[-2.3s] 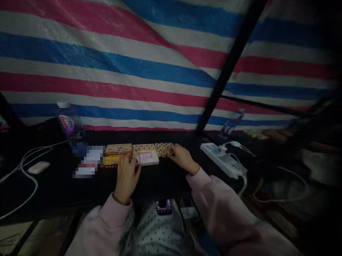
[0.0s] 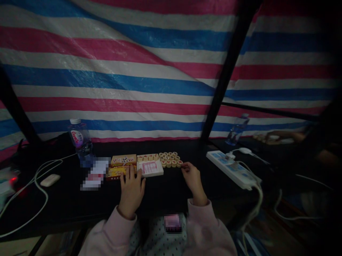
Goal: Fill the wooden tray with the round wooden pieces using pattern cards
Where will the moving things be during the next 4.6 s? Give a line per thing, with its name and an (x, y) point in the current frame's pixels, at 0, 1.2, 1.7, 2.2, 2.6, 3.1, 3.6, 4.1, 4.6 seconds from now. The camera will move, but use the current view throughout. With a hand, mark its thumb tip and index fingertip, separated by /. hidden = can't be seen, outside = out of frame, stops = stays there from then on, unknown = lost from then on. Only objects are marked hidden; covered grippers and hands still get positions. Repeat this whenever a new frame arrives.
round wooden piece: hidden (156, 155) (157, 153) (166, 167) (165, 167) (165, 168) hidden hidden hidden
round wooden piece: hidden hidden hidden hidden (150, 158) (150, 158) (151, 158) (174, 159) (171, 168)
right hand: (183, 170)/(181, 166) (157, 160)/(156, 155) (157, 158)/(157, 153) (167, 171)/(167, 167) (162, 169)/(164, 163) (156, 156)/(154, 152) (150, 161)/(152, 158) (172, 162)/(174, 158) (172, 171)/(172, 168)

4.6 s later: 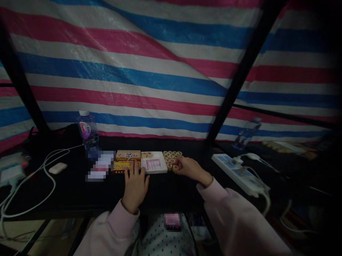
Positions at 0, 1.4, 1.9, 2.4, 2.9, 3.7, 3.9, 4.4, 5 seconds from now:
round wooden piece: (150, 155) (152, 151) (184, 163) (182, 167) stops
round wooden piece: (145, 155) (145, 155) (145, 155) (145, 155) (145, 155) (159, 148) (183, 155) (188, 168) (188, 169)
right hand: (176, 170)/(177, 167) (152, 153)/(152, 151) (184, 164)/(185, 161) (180, 169)/(181, 165) (154, 155)/(152, 152) (159, 151)/(158, 147) (182, 158)/(181, 154) (187, 171)/(187, 166) (197, 180)/(189, 166)

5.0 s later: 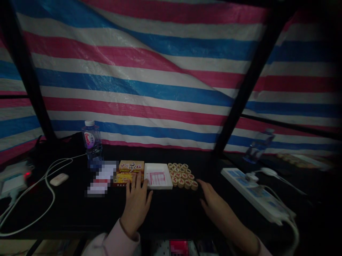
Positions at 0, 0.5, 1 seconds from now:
left hand: (149, 189)/(148, 179) (157, 181)/(156, 176) (155, 177)/(157, 173)
right hand: (205, 199)/(196, 181) (196, 201)/(195, 185) (197, 200)/(196, 186)

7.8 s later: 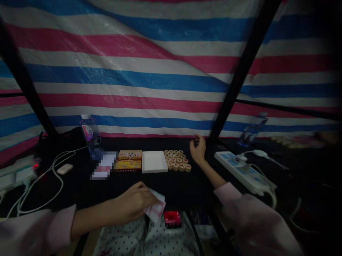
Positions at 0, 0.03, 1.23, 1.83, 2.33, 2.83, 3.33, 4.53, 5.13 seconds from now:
folded white paper with red pattern: (156, 206) (157, 207) (154, 162) (156, 164) (149, 164) stops
round wooden piece: hidden hidden hidden hidden hidden (186, 161) (146, 156) stops
left hand: (148, 209)/(163, 203) (149, 207)/(163, 203) (153, 156)/(158, 155) (156, 161)/(159, 162) (148, 147)/(150, 145) (143, 152)/(143, 153) stops
right hand: (193, 141)/(194, 135) (192, 141)/(194, 136) (191, 144)/(192, 139) (189, 144)/(188, 141) (189, 162)/(190, 161) (185, 162)/(186, 160) (146, 160)/(147, 156) (154, 156)/(149, 156) (182, 169)/(181, 165)

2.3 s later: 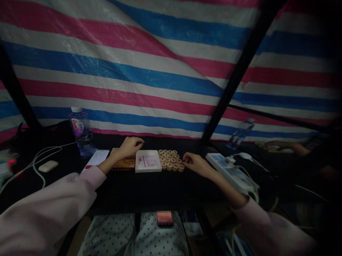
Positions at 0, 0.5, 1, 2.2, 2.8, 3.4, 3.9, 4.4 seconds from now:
round wooden piece: hidden (180, 160) (140, 154) stops
round wooden piece: hidden hidden hidden hidden (175, 163) (148, 155) stops
left hand: (143, 145)/(145, 144) (137, 150)/(136, 151) stops
right hand: (182, 162)/(183, 161) (178, 161)/(180, 160) (140, 158)/(141, 154) (148, 155)/(143, 154) (175, 169)/(174, 164) (147, 158)/(148, 155) (147, 158)/(148, 158) (146, 159)/(145, 158)

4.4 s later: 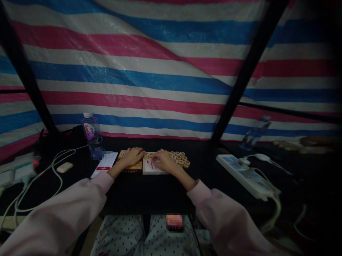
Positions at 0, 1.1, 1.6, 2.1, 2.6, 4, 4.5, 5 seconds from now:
round wooden piece: hidden hidden (176, 164) (158, 156) stops
round wooden piece: hidden hidden hidden hidden hidden (173, 163) (171, 160) (163, 157)
right hand: (153, 161)/(153, 160) (181, 159)/(178, 156) (179, 167)/(178, 167) (158, 157)/(159, 155) (157, 159)/(156, 156) (174, 168)/(173, 165) (171, 164)/(172, 161) (163, 158)/(163, 157)

